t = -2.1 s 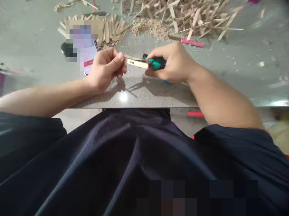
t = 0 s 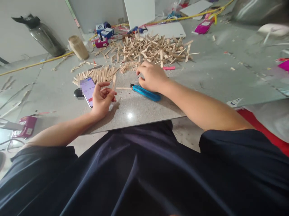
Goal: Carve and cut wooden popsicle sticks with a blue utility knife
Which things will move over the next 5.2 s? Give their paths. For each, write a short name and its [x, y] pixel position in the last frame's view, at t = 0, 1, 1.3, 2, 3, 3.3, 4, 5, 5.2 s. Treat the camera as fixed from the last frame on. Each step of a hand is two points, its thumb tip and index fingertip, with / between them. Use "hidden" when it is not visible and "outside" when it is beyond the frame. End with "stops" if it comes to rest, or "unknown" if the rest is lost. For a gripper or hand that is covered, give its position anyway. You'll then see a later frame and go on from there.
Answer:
slotted popsicle stick: [114, 84] [110, 82] [111, 82] [111, 90] [115, 94] [113, 81] [118, 85] [121, 88] [121, 88]
slotted popsicle stick: [124, 88] [125, 72] [132, 66] [133, 69] [133, 72] [125, 87] [120, 92] [122, 97] [122, 97]
left hand: [116, 93]/[109, 86] [113, 89]/[107, 90] [115, 90]/[109, 90] [112, 98]/[109, 96] [113, 102]/[111, 99] [111, 91]/[109, 92] [119, 92]/[113, 95] [119, 98]/[114, 98] [121, 96]/[114, 97]
right hand: [138, 78]/[137, 77] [127, 80]/[129, 80] [127, 76]/[135, 79] [125, 77]/[135, 83] [126, 87]/[134, 88] [128, 90]/[133, 89] [122, 105]/[126, 95] [127, 93]/[143, 83] [128, 93]/[145, 84]

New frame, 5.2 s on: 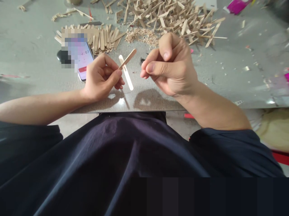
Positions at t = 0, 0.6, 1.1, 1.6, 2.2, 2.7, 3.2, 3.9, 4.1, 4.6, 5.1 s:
slotted popsicle stick: [128, 59] [127, 58] [127, 59] [120, 52] [124, 58] [128, 61] [130, 63] [133, 65] [133, 65] [133, 67] [132, 86]
slotted popsicle stick: [126, 73] [126, 73] [126, 73] [134, 66] [136, 64] [139, 57] [133, 58] [128, 70] [127, 69] [127, 70] [123, 88]
left hand: [125, 70]/[115, 71] [123, 71]/[115, 71] [124, 69]/[114, 71] [117, 55]/[108, 61] [121, 58]/[114, 64] [122, 65]/[116, 66] [127, 69]/[124, 77] [130, 71]/[126, 78] [131, 72]/[127, 77] [129, 77]/[126, 78] [122, 95]/[127, 98]
right hand: [140, 66]/[162, 60] [137, 69]/[162, 63] [120, 82]/[133, 89] [139, 74]/[149, 82] [133, 67]/[156, 77] [137, 60]/[157, 73] [137, 71]/[142, 75] [128, 84]/[137, 85] [131, 81]/[139, 85] [129, 81]/[140, 85] [132, 101]/[142, 93]

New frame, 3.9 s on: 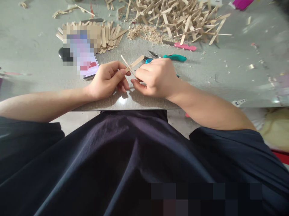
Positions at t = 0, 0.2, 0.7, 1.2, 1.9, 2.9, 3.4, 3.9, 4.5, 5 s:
blue utility knife: [149, 61] [149, 61] [149, 61] [149, 61] [149, 61] [149, 61] [149, 61] [156, 69] [147, 63] [139, 72]
slotted popsicle stick: [135, 63] [135, 63] [135, 65] [134, 84] [133, 83] [131, 79] [127, 74] [127, 73] [118, 58] [118, 59]
slotted popsicle stick: [129, 68] [129, 67] [128, 68] [125, 85] [125, 84] [128, 83] [128, 74] [128, 73] [121, 62] [122, 60]
left hand: [132, 69]/[127, 76] [132, 70]/[128, 75] [131, 75]/[128, 76] [124, 93]/[128, 96] [126, 91]/[135, 85] [137, 89]/[131, 91] [134, 86]/[128, 87] [134, 84]/[128, 85] [127, 73]/[120, 73] [125, 73]/[120, 70]
right hand: [130, 82]/[138, 83] [132, 79]/[141, 84] [131, 79]/[142, 83] [134, 99]/[143, 91] [131, 91]/[146, 88] [130, 69]/[146, 80] [147, 44]/[158, 56] [147, 75]/[159, 69] [152, 60]/[142, 69] [136, 79]/[142, 82]

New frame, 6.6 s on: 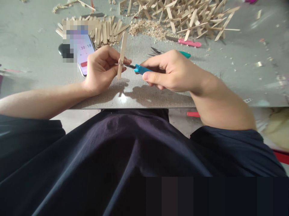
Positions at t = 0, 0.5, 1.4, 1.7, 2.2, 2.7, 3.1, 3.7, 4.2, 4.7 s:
blue utility knife: [142, 70] [142, 71] [141, 74] [140, 73] [149, 68] [148, 71] [147, 70] [144, 72] [142, 73] [158, 60]
slotted popsicle stick: [121, 62] [121, 62] [118, 64] [118, 64] [117, 60] [121, 62] [121, 62] [118, 62] [118, 63] [121, 52]
left hand: [127, 70]/[122, 62] [127, 71]/[121, 62] [126, 76]/[118, 69] [126, 74]/[120, 70] [129, 73]/[120, 65] [135, 74]/[121, 69] [133, 73]/[121, 67] [130, 73]/[118, 68] [133, 73]/[121, 72] [129, 66]/[122, 64]
right hand: [139, 77]/[144, 82] [139, 78]/[143, 82] [136, 83]/[142, 84] [135, 83]/[144, 85] [145, 77]/[149, 82] [142, 81]/[151, 85] [141, 81]/[151, 85] [137, 83]/[145, 86] [136, 83]/[145, 87] [148, 59]/[149, 71]

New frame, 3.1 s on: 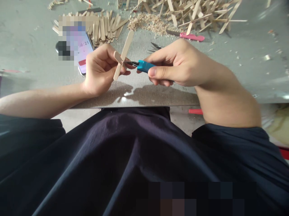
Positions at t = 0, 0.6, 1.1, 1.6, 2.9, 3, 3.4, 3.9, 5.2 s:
blue utility knife: [146, 67] [142, 69] [141, 70] [156, 55] [158, 46] [153, 49] [145, 58] [146, 71] [145, 74]
slotted popsicle stick: [118, 58] [116, 59] [116, 59] [119, 48] [134, 80] stops
slotted popsicle stick: [124, 55] [121, 56] [120, 58] [115, 53] [126, 57] [126, 55] [122, 58] [124, 62] [125, 64]
left hand: [131, 70]/[119, 64] [128, 71]/[117, 66] [131, 71]/[119, 69] [128, 63]/[121, 61] [129, 81]/[129, 76] [134, 77]/[132, 76] [137, 75]/[129, 80] [137, 79]/[126, 87] [131, 82]/[125, 90]
right hand: [140, 79]/[151, 83] [136, 80]/[144, 83] [135, 80]/[144, 84] [147, 54]/[148, 67] [139, 73]/[148, 74] [133, 75]/[144, 75] [127, 76]/[138, 79] [132, 87]/[143, 75] [134, 87]/[147, 76]

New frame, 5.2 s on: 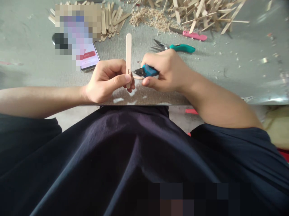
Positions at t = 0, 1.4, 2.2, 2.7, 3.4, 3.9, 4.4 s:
blue utility knife: [148, 71] [149, 64] [155, 55] [148, 65] [154, 51] [148, 65] [147, 65]
slotted popsicle stick: [129, 59] [133, 52] [133, 55] [133, 53] [133, 61] [134, 53] [132, 54]
left hand: [134, 79]/[126, 87] [138, 74]/[127, 74] [133, 72]/[128, 74] [132, 72]/[126, 73] [131, 78]/[127, 78] [134, 74]/[126, 74] [134, 74]/[126, 75]
right hand: [137, 85]/[149, 74] [134, 76]/[149, 64] [139, 64]/[157, 60] [132, 75]/[150, 66] [136, 57]/[156, 58] [130, 73]/[150, 68] [132, 73]/[151, 67]

